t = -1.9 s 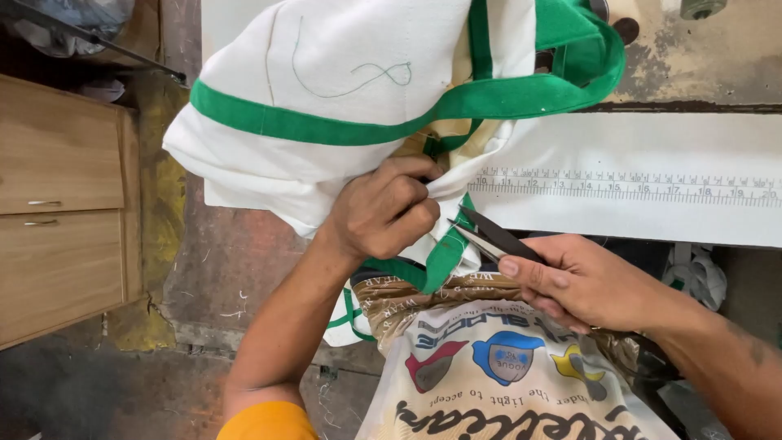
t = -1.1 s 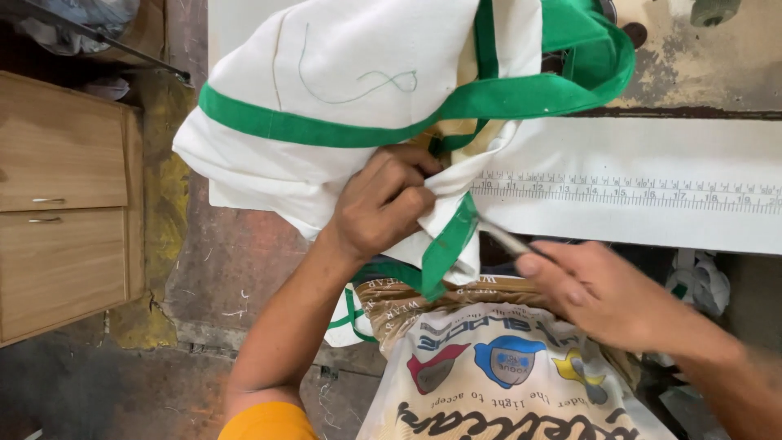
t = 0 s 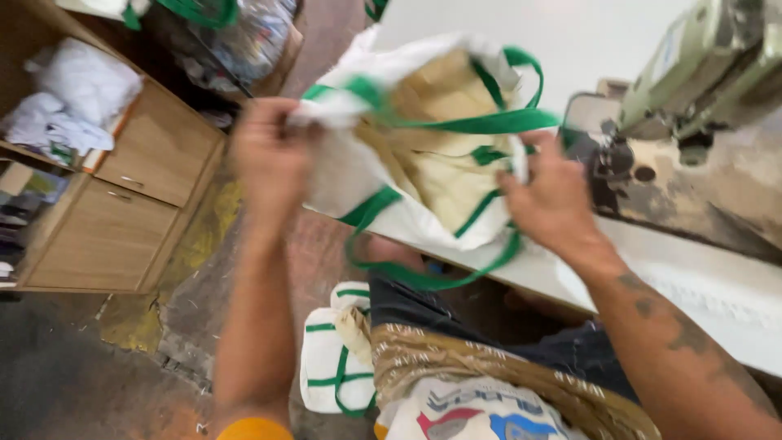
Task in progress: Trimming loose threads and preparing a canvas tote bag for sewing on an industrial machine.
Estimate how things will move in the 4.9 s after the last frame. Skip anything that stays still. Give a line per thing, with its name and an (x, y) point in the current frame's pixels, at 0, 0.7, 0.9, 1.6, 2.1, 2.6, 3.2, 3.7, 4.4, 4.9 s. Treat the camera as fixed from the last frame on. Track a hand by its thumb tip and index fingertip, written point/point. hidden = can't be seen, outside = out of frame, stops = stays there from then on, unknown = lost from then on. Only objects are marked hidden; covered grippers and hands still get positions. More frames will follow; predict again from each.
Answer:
white canvas tote bag with green handles and zipper: (409, 147) (378, 144) (431, 216) (392, 295) (397, 294) (421, 299) (415, 297) (411, 300) (418, 241) (394, 195)
left hand: (316, 127)/(297, 105) (260, 237)/(290, 212) (203, 357)/(182, 215) (393, 209)/(341, 89) (390, 80)/(339, 104) (409, 104)/(418, 73) (399, 87)/outside outside/(407, 31) outside outside
right hand: (504, 178)/(522, 141) outside outside (342, 49)/(343, 12) (436, 53)/outside (450, 63)/(446, 24) (434, 46)/(459, 19) (420, 75)/(438, 18) outside (487, 316)/(487, 286)

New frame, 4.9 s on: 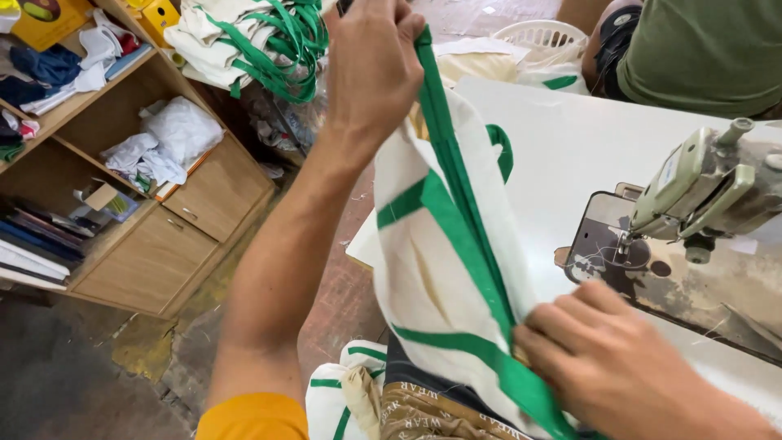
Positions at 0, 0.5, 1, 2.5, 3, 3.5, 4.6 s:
white canvas tote bag with green handles and zipper: (452, 244) (457, 235) (473, 246) (450, 250) (447, 271) (447, 235) (440, 244)
left hand: (424, 19)/(417, 38) (459, 102)/(455, 107) (475, 140)/(478, 138) (389, 164)/(373, 175) (399, 202)/(361, 176) (451, 234)/(463, 196) (481, 233)/(492, 202)
right hand: (513, 367)/(514, 341) (530, 304)/(532, 277) (619, 242)/(607, 241) (573, 182)/(583, 194) (467, 254)/(482, 212) (538, 189)/(557, 179) (510, 371)/(541, 350)

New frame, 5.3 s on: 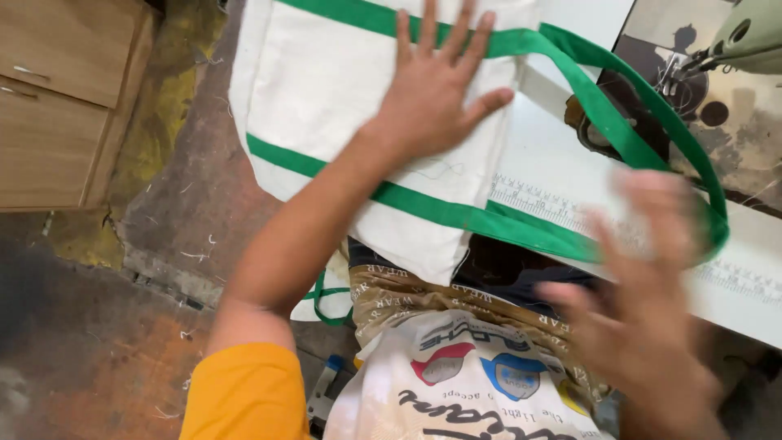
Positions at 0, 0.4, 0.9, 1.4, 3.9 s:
white canvas tote bag with green handles and zipper: (379, 122) (351, 120) (347, 114) (238, 292) hidden
white canvas tote bag with green handles and loose cream lining: (325, 293) (325, 293) (325, 293) (325, 293) (250, 250)
right hand: (557, 275)/(585, 208) (468, 254)/(472, 171) (363, 113)/(355, 20) (227, 124)/(224, 69) unknown

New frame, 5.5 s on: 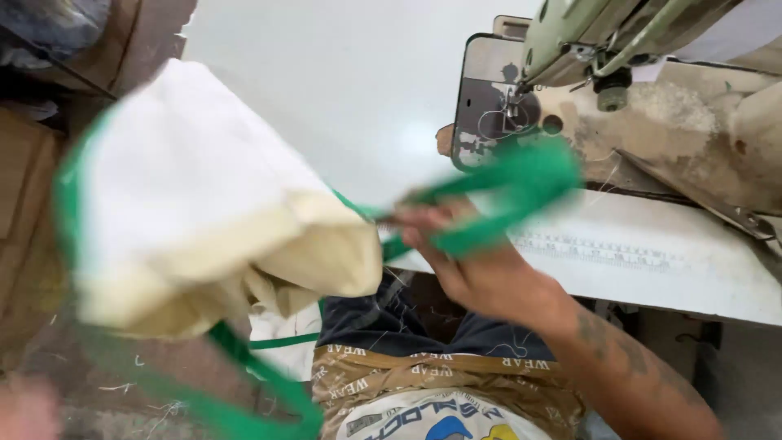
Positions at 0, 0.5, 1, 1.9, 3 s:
white canvas tote bag with green handles and loose cream lining: (214, 208) (260, 198) (256, 200) (385, 309) (397, 386)
left hand: outside/(52, 344) (321, 146)/(278, 75) (207, 270)/(271, 195) (184, 301)/(156, 225) (127, 428)/(66, 335)
right hand: (411, 246)/(376, 227) (499, 133)/(527, 111) (508, 126)/(533, 105) (575, 178)/(569, 124) (743, 299)/(769, 237)

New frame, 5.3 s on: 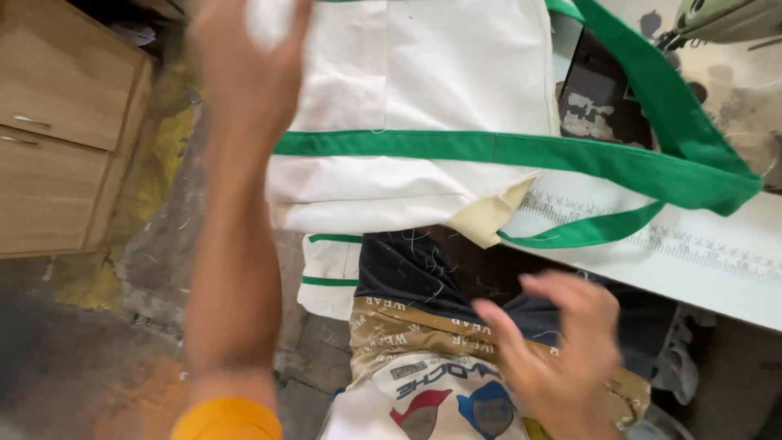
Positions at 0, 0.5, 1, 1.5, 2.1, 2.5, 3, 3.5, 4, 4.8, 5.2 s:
white canvas tote bag with green handles and loose cream lining: hidden (371, 73) (355, 95) (371, 112) (387, 136) (396, 116) (396, 97) (355, 118) (437, 126) (436, 177) (425, 163)
right hand: (479, 308)/(533, 278) (458, 133)/(551, 84) (528, 215)/(538, 206) (479, 278)/(487, 251) (512, 306)/(523, 268) (681, 222)/(749, 215) (532, 179)/(488, 136) (467, 216)/(479, 142) (535, 239)/(584, 149) (477, 294)/(470, 233) (530, 309)/(564, 282)

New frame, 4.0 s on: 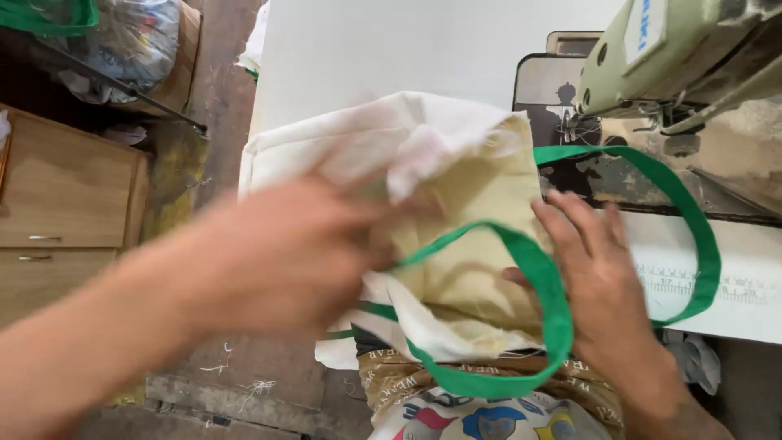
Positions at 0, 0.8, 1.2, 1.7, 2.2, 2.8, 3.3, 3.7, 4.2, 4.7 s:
white canvas tote bag with green handles and loose cream lining: (397, 220) (409, 252) (401, 232) (402, 246) (441, 252) (436, 266) (419, 261) (410, 254) (404, 239) (405, 234)
left hand: (347, 291)/(382, 279) (504, 158)/(569, 135) (542, 173)/(548, 180) (508, 276)/(554, 219) (488, 210)/(541, 212) (471, 250)/(442, 238) (516, 154)/(530, 162) (497, 156)/(507, 164) (508, 175)/(488, 176) (527, 178)/(550, 169)
right hand: (505, 291)/(526, 211) (467, 346)/(449, 293) (523, 344)/(550, 311) (511, 334)/(529, 301) (585, 323)/(607, 313) (568, 319)/(584, 319) (542, 366)/(568, 340) (557, 370)/(551, 332) (600, 280)/(598, 245) (521, 248)/(519, 221)

